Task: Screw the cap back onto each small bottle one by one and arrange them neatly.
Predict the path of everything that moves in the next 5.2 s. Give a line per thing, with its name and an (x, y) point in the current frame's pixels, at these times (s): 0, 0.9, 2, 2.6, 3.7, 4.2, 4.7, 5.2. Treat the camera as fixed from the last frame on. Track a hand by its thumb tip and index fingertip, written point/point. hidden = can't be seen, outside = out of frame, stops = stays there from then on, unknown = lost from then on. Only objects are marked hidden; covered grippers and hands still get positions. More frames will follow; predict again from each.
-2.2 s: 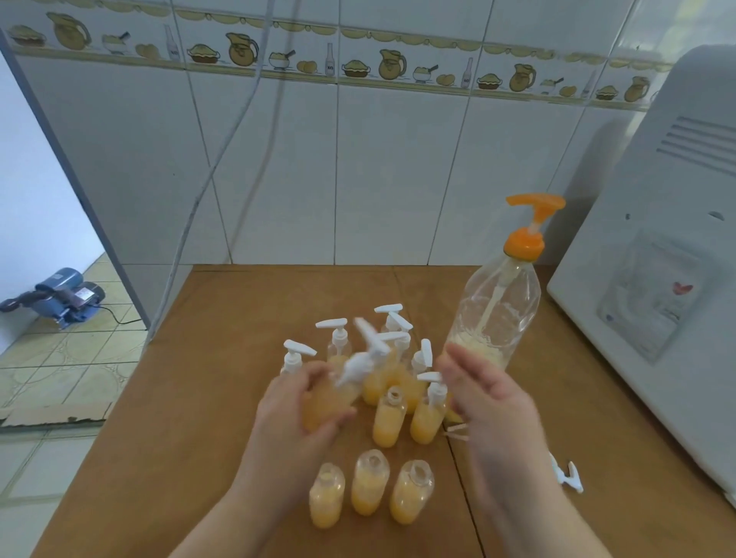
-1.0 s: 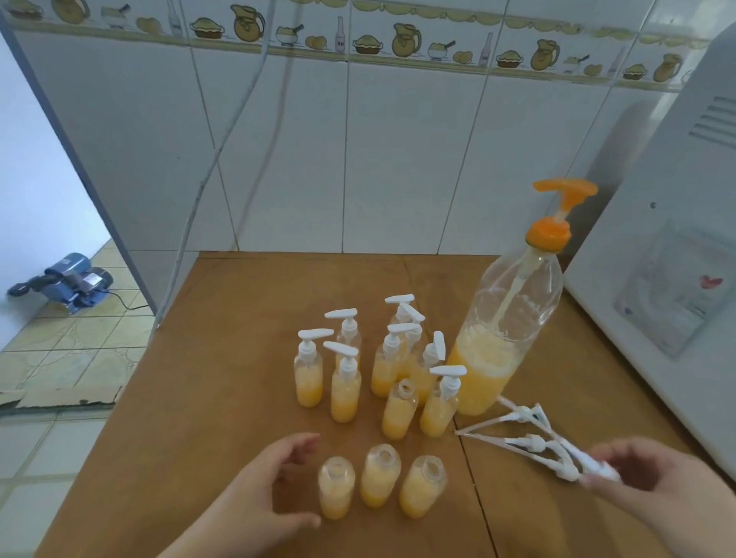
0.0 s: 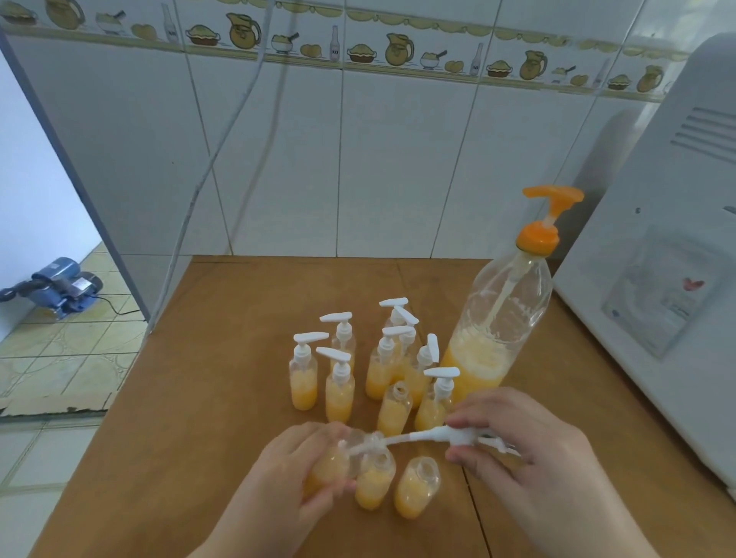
small bottle of orange liquid: (331, 466) (369, 477) (360, 407) (360, 413) (295, 419) stops
small bottle of orange liquid: (374, 480) (374, 480) (374, 480) (374, 480) (374, 480) (374, 475) (375, 478) (363, 447)
white pump cap with tube: (458, 435) (407, 420) (389, 367) (395, 379) (291, 391) stops
white pump cap with tube: (563, 470) (563, 470) (563, 470) (563, 470) (561, 476) (511, 426) (473, 421) (407, 396)
left hand: (362, 483)/(360, 434) (402, 509)/(410, 445) (394, 410)/(397, 385) (395, 427)/(388, 388) (316, 490)/(301, 468) (396, 491)/(386, 443) (410, 507)/(406, 448) (400, 476)/(389, 408)
right hand: (447, 450)/(442, 420) (428, 446)/(401, 408) (403, 382)/(395, 341) (381, 383)/(377, 360) (563, 478)/(547, 459) (519, 432)/(499, 405) (491, 420)/(457, 403) (437, 379)/(399, 352)

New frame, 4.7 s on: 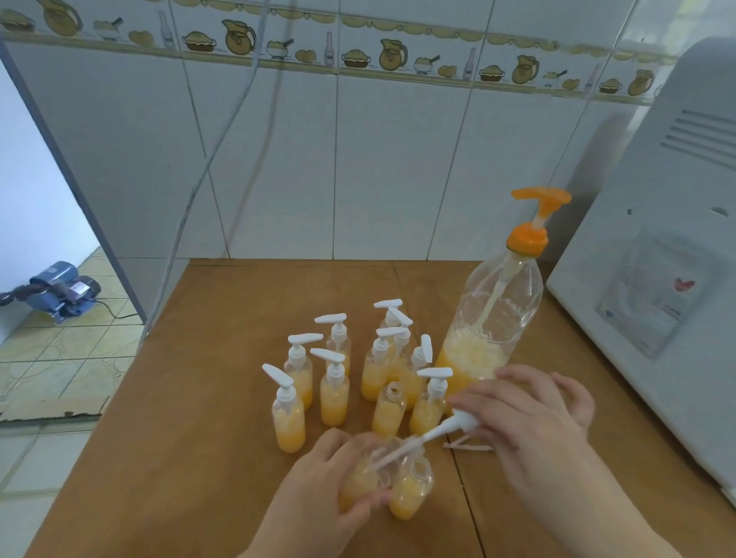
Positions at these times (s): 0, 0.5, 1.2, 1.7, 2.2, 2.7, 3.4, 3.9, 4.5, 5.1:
small bottle of orange liquid: (366, 476) (350, 446) (347, 426) (343, 404) (338, 410) (327, 432) (323, 446) stops
small bottle of orange liquid: (411, 488) (411, 488) (411, 488) (411, 488) (411, 488) (411, 488) (412, 489) (396, 438) (398, 466) (387, 448)
white pump cap with tube: (463, 420) (396, 395) (388, 365) (372, 356) (363, 369) (327, 407) (322, 419) stops
white pump cap with tube: (519, 443) (519, 443) (519, 443) (519, 443) (519, 443) (519, 443) (529, 448) (561, 399) (437, 427) (404, 400)
left hand: (402, 505)/(398, 447) (390, 473)/(380, 407) (386, 431)/(378, 381) (372, 418)/(373, 380) (364, 419)/(352, 377) (348, 442)/(328, 409) (445, 529)/(415, 448) (417, 451)/(401, 407) (421, 480)/(412, 428) (406, 455)/(405, 423)
right hand: (481, 418)/(449, 402) (427, 378)/(391, 351) (391, 367)/(384, 354) (381, 356)/(376, 353) (364, 379)/(367, 363) (546, 427)/(534, 413) (527, 466)/(518, 442) (550, 408)/(543, 383) (408, 423)/(438, 431) (408, 399)/(403, 385)

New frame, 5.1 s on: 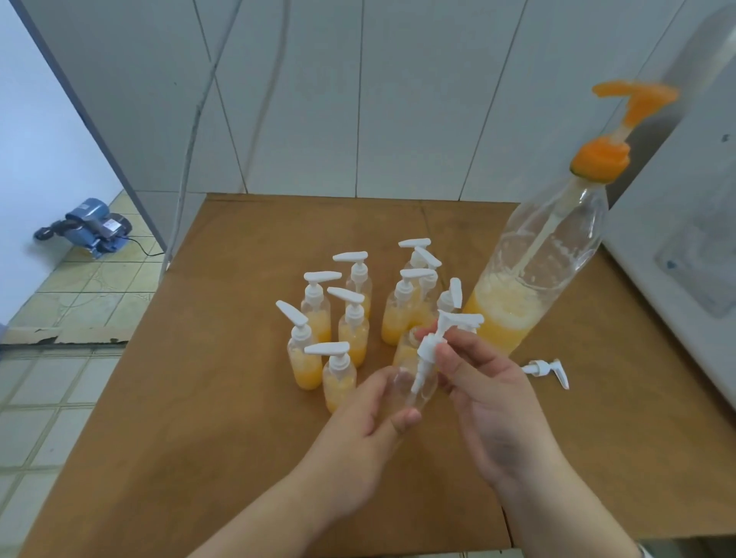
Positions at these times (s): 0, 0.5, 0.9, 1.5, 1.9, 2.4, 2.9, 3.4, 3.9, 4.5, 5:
small bottle of orange liquid: (406, 351) (406, 351) (406, 351) (406, 351) (406, 351) (408, 384) (401, 398) (403, 403) (423, 394) (420, 375) (417, 372)
small bottle of orange liquid: (407, 395) (416, 395) (418, 398) (431, 388) (462, 392) stops
white pump cap with tube: (431, 347) (445, 334) (464, 358) (468, 356) (481, 369) (479, 362) stops
white pump cap with tube: (538, 368) (538, 368) (538, 368) (538, 368) (538, 368) (534, 369) (585, 398) (508, 381) (459, 333) (442, 329) (439, 330)
left hand: (427, 403)/(428, 371) (435, 388)/(440, 365) (428, 402)/(425, 360) (445, 400)/(438, 349) (425, 377)/(395, 326) (418, 389)/(409, 359) (411, 402)/(400, 364) (414, 405)/(407, 369) (451, 411)/(443, 352) (445, 396)/(430, 340) (449, 385)/(437, 349)
right hand: (435, 346)/(429, 331) (446, 324)/(444, 320) (423, 348)/(427, 340) (446, 351)/(452, 370) (473, 372)/(462, 362) (553, 382)/(537, 346) (574, 400)/(574, 389) (517, 382)/(491, 362) (430, 342)/(423, 328) (453, 336)/(461, 298) (429, 331)/(425, 317)

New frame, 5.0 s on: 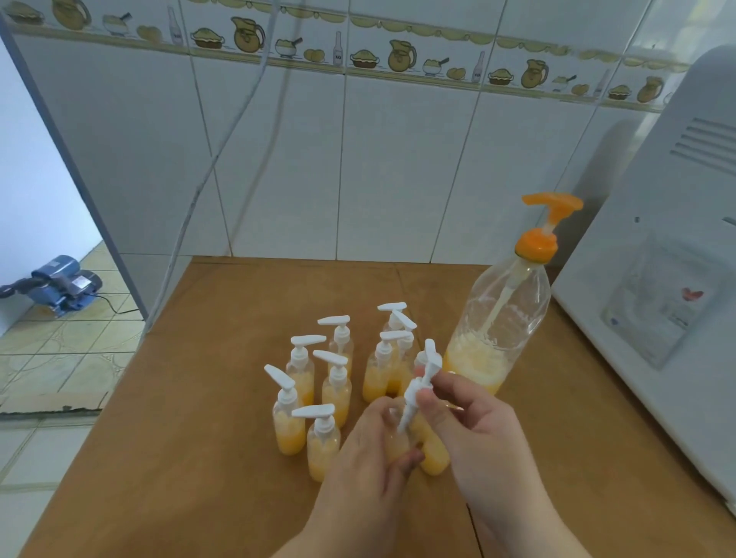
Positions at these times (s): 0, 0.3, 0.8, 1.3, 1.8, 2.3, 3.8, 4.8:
small bottle of orange liquid: (300, 379) (300, 379) (300, 379) (300, 379) (300, 379) (300, 379) (303, 332) (303, 332)
small bottle of orange liquid: (342, 349) (342, 349) (342, 349) (342, 349) (342, 349) (337, 351) (344, 330) (344, 330)
small bottle of orange liquid: (391, 328) (391, 328) (391, 328) (391, 328) (391, 328) hidden (381, 331) (373, 328)
small bottle of orange liquid: (399, 431) (408, 430) (411, 429) (383, 456) (368, 451) stops
small bottle of orange liquid: (290, 426) (290, 426) (290, 426) (290, 426) (290, 426) (290, 426) (281, 405) (271, 335)
white pump cap with tube: (286, 395) (286, 395) (286, 395) (286, 395) (286, 395) (286, 395) (271, 371) (269, 309)
white pump cap with tube: (417, 390) (434, 394) (425, 391) (391, 414) (374, 426) stops
left hand: (428, 443)/(416, 409) (424, 444)/(406, 400) (435, 444)/(423, 394) (398, 463)/(385, 408) (235, 361)/(240, 337) (294, 390)/(309, 375) (281, 422)/(294, 391) (280, 350)/(263, 324)
right hand: (409, 392)/(404, 379) (410, 393)/(418, 403) (409, 399)/(414, 377) (371, 426)/(367, 384) (380, 425)/(353, 376) (343, 338)/(337, 332) (391, 310)/(393, 309) (385, 310)/(392, 299)

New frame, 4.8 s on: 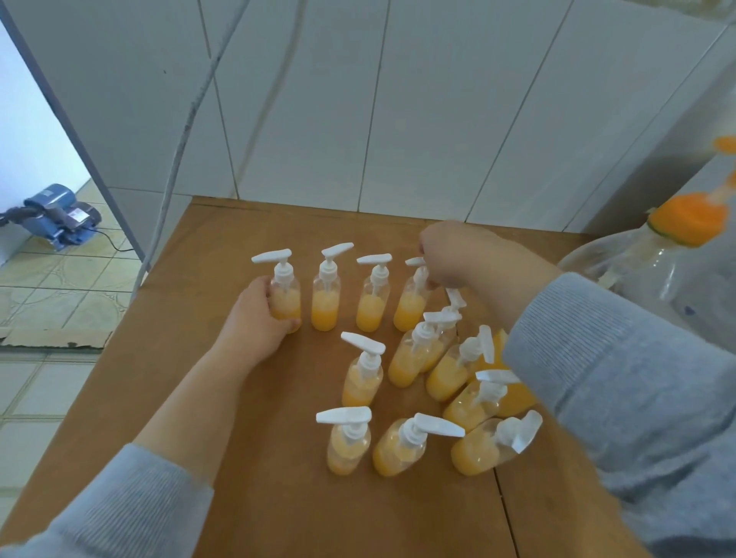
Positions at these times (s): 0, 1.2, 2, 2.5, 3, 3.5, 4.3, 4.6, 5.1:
small bottle of orange liquid: (361, 384) (333, 339) (341, 334) stops
small bottle of orange liquid: (439, 338) hidden (442, 339) (425, 344) (429, 347) stops
small bottle of orange liquid: (411, 358) (411, 358) (410, 359) (393, 337) (387, 334) stops
small bottle of orange liquid: (450, 373) (450, 373) (450, 373) (450, 373) (450, 373) (454, 382) (333, 386) (340, 382) (340, 382)
small bottle of orange liquid: (398, 449) (398, 449) (398, 449) (398, 449) (398, 449) (397, 450) (269, 381) stops
small bottle of orange liquid: (347, 449) (278, 330) (285, 331) stops
white pump cap with tube: (354, 427) (276, 298) stops
white pump cap with tube: (414, 431) (414, 431) (414, 431) (414, 431) (414, 431) (411, 431) (265, 353) (268, 350) (268, 348)
left hand: (295, 318)/(275, 286) (291, 341)/(276, 313) (415, 385)/(393, 330) (399, 345)/(381, 313) (391, 355)/(358, 317) (412, 490)/(401, 412) (295, 383)/(282, 362) (286, 384)/(242, 353) (463, 418)/(468, 367)
right hand: (426, 282)/(433, 268) (345, 304)/(338, 304) (463, 304)/(465, 304) (447, 298)/(438, 298) (454, 313)/(434, 295) (485, 317)/(477, 332) (346, 333)/(314, 331) (364, 322)/(359, 292) (492, 456)/(494, 424)

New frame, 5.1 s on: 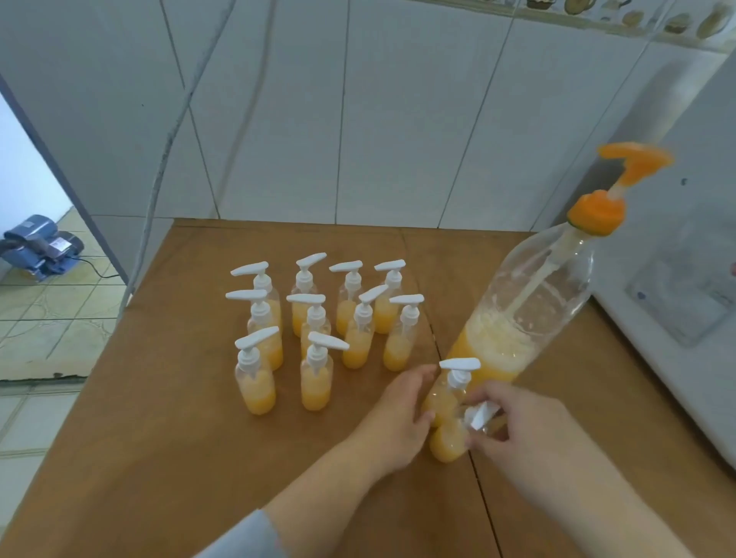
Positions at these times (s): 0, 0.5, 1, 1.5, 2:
small bottle of orange liquid: (444, 398) (422, 394) (362, 387) (360, 385) hidden
small bottle of orange liquid: (455, 437) (459, 433) (414, 386) (414, 383) hidden
white pump cap with tube: (478, 416) (480, 414) (424, 358) (423, 359) hidden
left hand: (435, 407)/(438, 360) (427, 403)/(417, 367) (371, 395)/(340, 367) (377, 432)/(354, 392) (580, 298)/(523, 210)
right hand: (456, 435)/(456, 406) (456, 428)/(472, 401) (413, 381)/(421, 313) (430, 405)/(457, 337) (474, 383)/(517, 339)

